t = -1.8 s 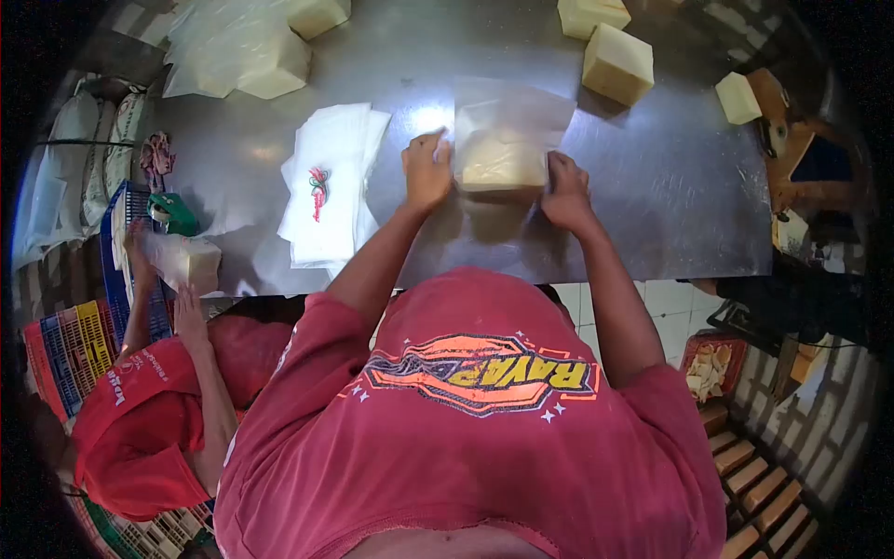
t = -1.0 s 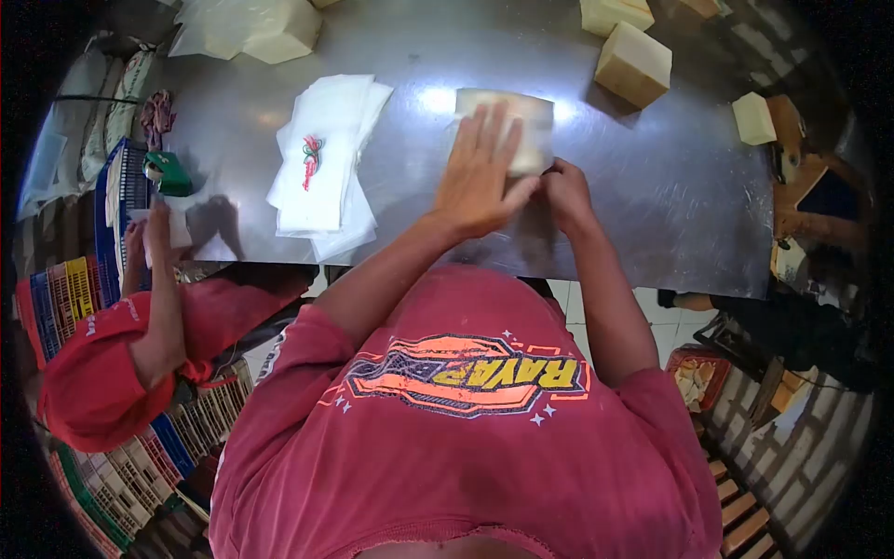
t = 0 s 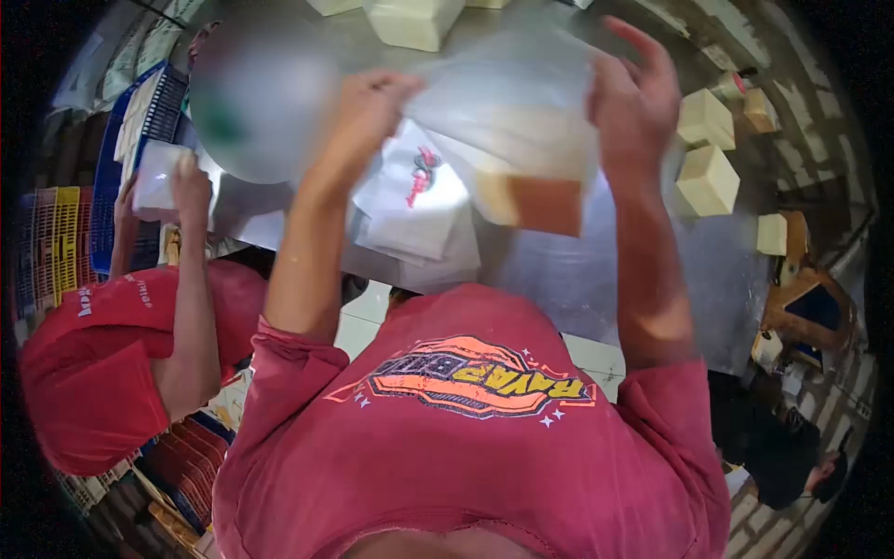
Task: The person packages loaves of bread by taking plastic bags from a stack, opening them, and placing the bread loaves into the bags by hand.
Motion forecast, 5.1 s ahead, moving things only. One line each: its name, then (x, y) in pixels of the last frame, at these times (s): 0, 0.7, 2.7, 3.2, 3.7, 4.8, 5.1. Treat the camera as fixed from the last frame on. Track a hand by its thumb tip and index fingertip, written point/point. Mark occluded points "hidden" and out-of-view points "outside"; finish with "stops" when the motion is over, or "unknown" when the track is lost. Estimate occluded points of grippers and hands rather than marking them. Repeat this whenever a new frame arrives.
pale bread loaf: (531, 175) (229, 220) (229, 220) (229, 220) hidden hidden hidden
pale bread loaf: (707, 180) (707, 180) (707, 180) (707, 180) (560, 216) (566, 214) (579, 216)
clear printed plastic bag: (510, 133) (224, 216) (224, 216) (224, 216) hidden hidden hidden
clear printed plastic bag: (416, 182) (424, 154) hidden (571, 220) (567, 208) (570, 211) (581, 205)
left hand: (416, 83)/(418, 86) (400, 132)/(401, 129) (598, 166)/(625, 159) (549, 218)/(558, 209) (554, 257)/(555, 203) (542, 191)/(532, 183) (540, 199)/(536, 182)
right hand: (594, 57)/(610, 31) (673, 223)/(682, 228) (698, 194)/(685, 178) (620, 263)/(620, 248) (571, 273)/(612, 227) (637, 246)/(648, 226) (660, 226)/(683, 205)

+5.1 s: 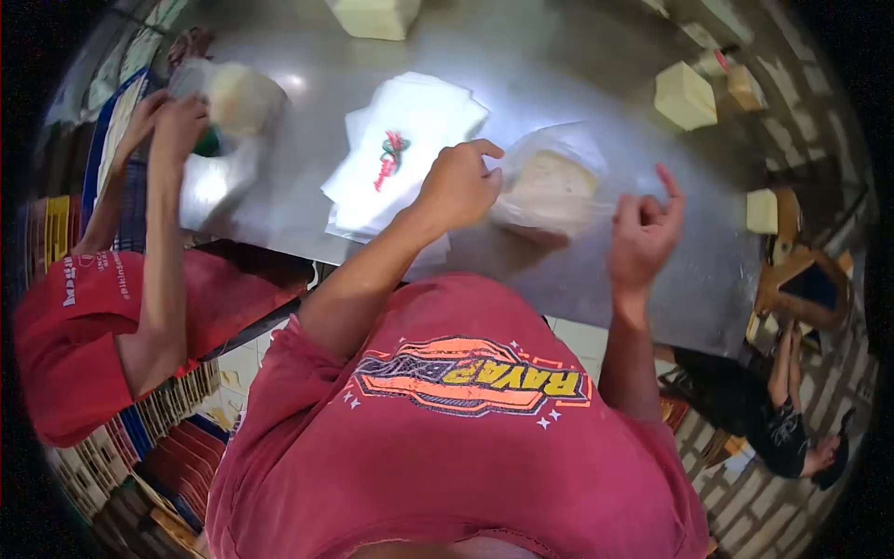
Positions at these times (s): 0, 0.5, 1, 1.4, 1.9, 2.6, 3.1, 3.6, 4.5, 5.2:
pale bread loaf: (550, 193) (308, 74) (240, 37) stops
pale bread loaf: (686, 96) (686, 96) (686, 96) (655, 88) (556, 214) (603, 337) (603, 337) (603, 337) (585, 220) (540, 199)
clear printed plastic bag: (550, 182) (300, 58) (232, 31) stops
clear printed plastic bag: (398, 154) (398, 154) (403, 147) (409, 119) (499, 139) (623, 285) (537, 217) (588, 160) (555, 201) (521, 190)
left hand: (499, 173)/(496, 157) (240, 38)/(227, 36) (377, 124)/(376, 121) (375, 93)/(368, 90) (479, 138)/(492, 130) (621, 136)/(590, 108) (547, 112)/(566, 107) (508, 172)/(512, 157) (517, 240)/(511, 172) (473, 166)/(488, 151)
right hand: (628, 194)/(653, 170) (352, 4)/outside (696, 152)/(691, 157) (683, 89)/(672, 88) (579, 228)/(611, 194) (696, 241)/(712, 243) (660, 206)/(657, 147) (611, 234)/(609, 219) (542, 255)/(572, 213) (556, 197)/(552, 178)

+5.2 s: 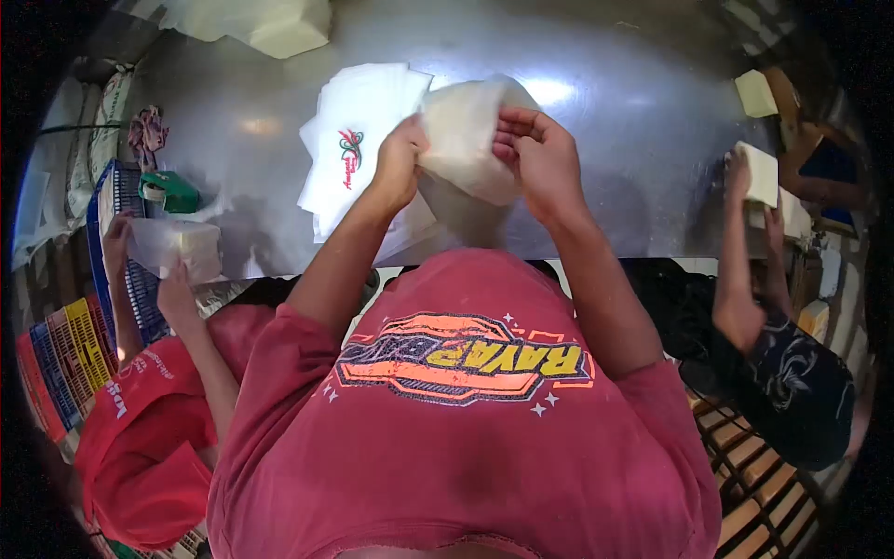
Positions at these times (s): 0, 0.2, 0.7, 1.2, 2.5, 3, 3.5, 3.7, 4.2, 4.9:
pale bread loaf: (469, 137) (490, 149) (389, 143) (198, 250) (198, 250) (198, 250) (198, 250) (198, 250) (198, 250) hidden
pale bread loaf: (757, 175) (757, 175) (757, 175) (757, 175) (757, 175) (757, 175) (757, 175) (757, 175) (514, 156) (511, 146)
clear printed plastic bag: (472, 137) (495, 146) (361, 112) (184, 250) (184, 250) (184, 250) (184, 250) (184, 250) (184, 250) hidden
clear printed plastic bag: (358, 151) (358, 151) (358, 151) (358, 151) (535, 149) (517, 173) (514, 32) (508, 90) (509, 140) (505, 146)
left hand: (423, 132)/(438, 112) (453, 131)/(438, 124) (296, 118)/(298, 88) (296, 92)/(290, 87) (479, 191)/(476, 196) (465, 104)/(470, 60) (411, 104)/(408, 79) (447, 148)/(445, 129) (497, 192)/(469, 143) (530, 190)/(516, 137)
right hand: (515, 132)/(505, 114) (564, 150)/(581, 123) (448, 8)/outside (355, 155)/(350, 145) (614, 153)/(623, 144) (586, 81)/(609, 99) (592, 91)/(585, 81) (569, 161)/(567, 145) (522, 210)/(531, 149) (547, 181)/(535, 163)

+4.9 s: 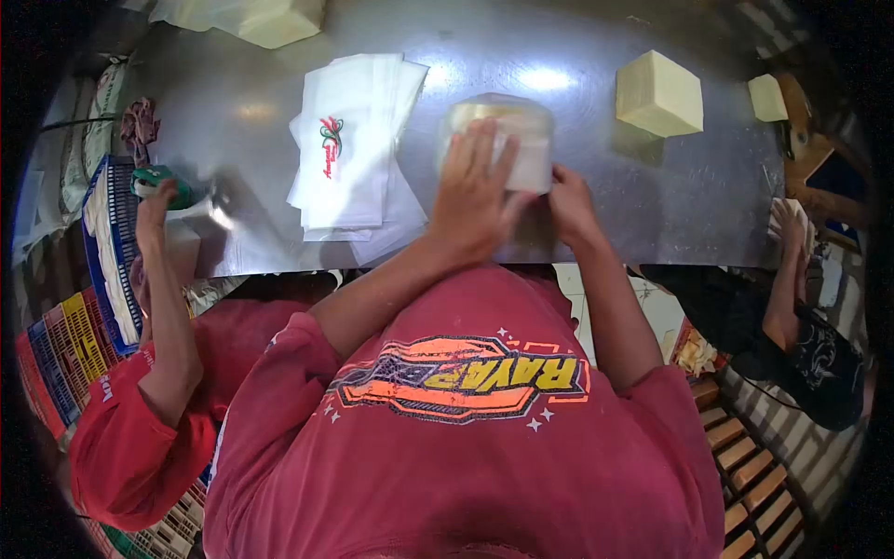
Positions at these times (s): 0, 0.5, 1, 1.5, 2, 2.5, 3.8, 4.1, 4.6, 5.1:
pale bread loaf: (503, 145) (461, 150) (292, 122) (169, 275) (169, 275) (169, 275) (169, 275) (169, 275) hidden hidden
bread loaf with brown streak: hidden hidden (672, 183) (672, 183) (618, 177) (520, 185) (520, 185) (521, 176) (520, 163) (483, 155)
clear printed plastic bag: (500, 143) (467, 152) (292, 102) (166, 262) (166, 262) (166, 262) (166, 262) (166, 262) hidden hidden
clear printed plastic bag: (342, 145) (342, 145) (342, 145) (353, 135) (336, 98) (459, 163) (529, 131) (522, 152) (516, 157) (483, 154)
left hand: (523, 192)/(509, 136) (407, 141)/(413, 135) (217, 102)/(223, 100) (313, 105)/(309, 101) (301, 96)/(285, 86) (429, 130)/(449, 114) (465, 160)/(470, 136) (459, 143)/(447, 109) (503, 201)/(468, 140) (444, 164)/(435, 118)
right hand: (542, 180)/(530, 161) (532, 152)/(529, 119) outside (702, 57)/(699, 45) (643, 175)/(627, 167) (560, 145)/(534, 126) (579, 188)/(582, 168) (549, 201)/(566, 155) (533, 215)/(551, 164) (531, 171)/(520, 156)

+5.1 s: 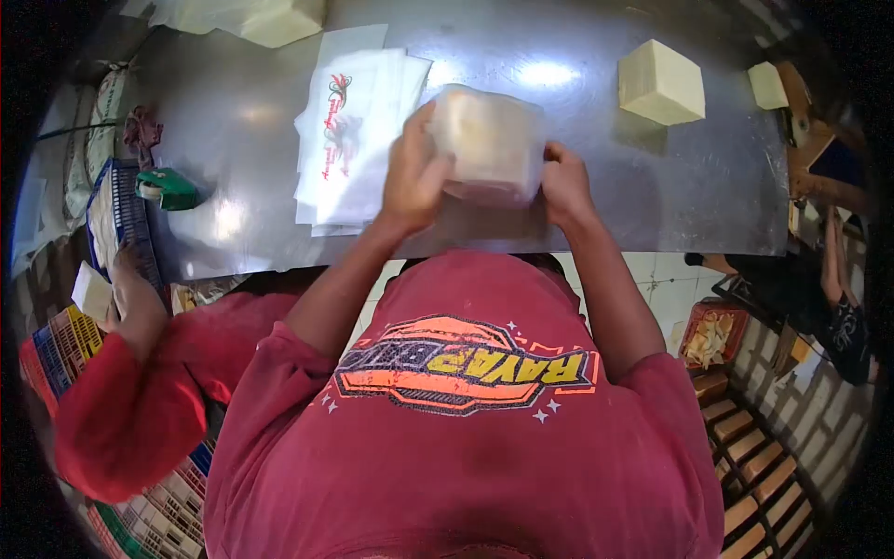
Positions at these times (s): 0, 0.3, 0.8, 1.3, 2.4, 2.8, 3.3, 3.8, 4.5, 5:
bread loaf with brown streak: (489, 144) (478, 136) (363, 104) (185, 259) (185, 259) (185, 259) (185, 259) (185, 259) hidden hidden
pale bread loaf: (661, 82) (661, 82) (661, 82) (661, 82) (661, 82) (661, 82) (661, 82) (661, 82) (513, 140) (462, 139)
clear printed plastic bag: (489, 144) (484, 131) (338, 74) (171, 258) (171, 258) (171, 258) (171, 258) (171, 258) hidden hidden
clear printed plastic bag: (342, 105) (342, 105) (342, 105) (364, 112) (454, 182) (462, 122) (455, 152) (506, 98) (512, 134) (464, 134)
left hand: (451, 153)/(440, 108) (420, 121)/(427, 118) (244, 82)/(255, 79) (315, 60)/(310, 60) (381, 151)/(406, 116) (349, 98)/(336, 123) (404, 14)/(429, 7) (465, 148)/(468, 122) (499, 184)/(451, 127) (422, 161)/(400, 117)
right hand: (537, 160)/(525, 146) (545, 136)/(539, 113) outside (452, 107)/(452, 98) (488, 177)/(465, 113) (660, 19)/(675, 4) (702, 30)/outside (567, 167)/(569, 142) (539, 193)/(551, 139) (513, 146)/(500, 129)

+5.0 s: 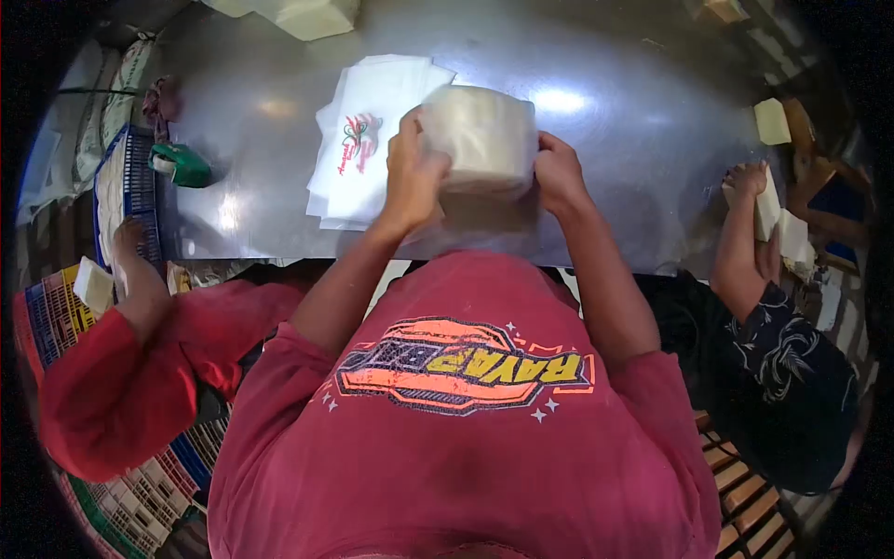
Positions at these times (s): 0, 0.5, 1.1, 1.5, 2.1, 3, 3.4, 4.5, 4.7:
pale bread loaf: (478, 138) (495, 140) (208, 77) (199, 211) (199, 211) (199, 211) (199, 211) hidden hidden
pale bread loaf: (764, 200) (764, 200) (764, 200) (764, 200) (764, 200) (764, 200) (619, 138) hidden hidden
clear printed plastic bag: (478, 138) (506, 143) (198, 80) (191, 212) (191, 212) (191, 212) (191, 212) hidden hidden
clear printed plastic bag: (363, 143) (363, 143) (363, 143) (370, 140) (351, 107) (341, 141) (445, 127) (529, 170) (587, 165)
left hand: (443, 150)/(425, 110) (443, 124)/(429, 108) (205, 65)/(194, 65) (349, 97)/(344, 99) (334, 126)/(326, 113) (319, 130)/(319, 124) (425, 149)/(422, 136) (495, 10)/(520, 7) (491, 60)/(504, 50)
right hand: (525, 149)/(514, 133) (566, 143)/(588, 112) (269, 94)/(270, 75) (481, 222)/(477, 201) (449, 208)/(449, 181) (662, 181)/(652, 178) (609, 143)/(591, 132) (714, 138)/(672, 121) (650, 84)/(638, 55)

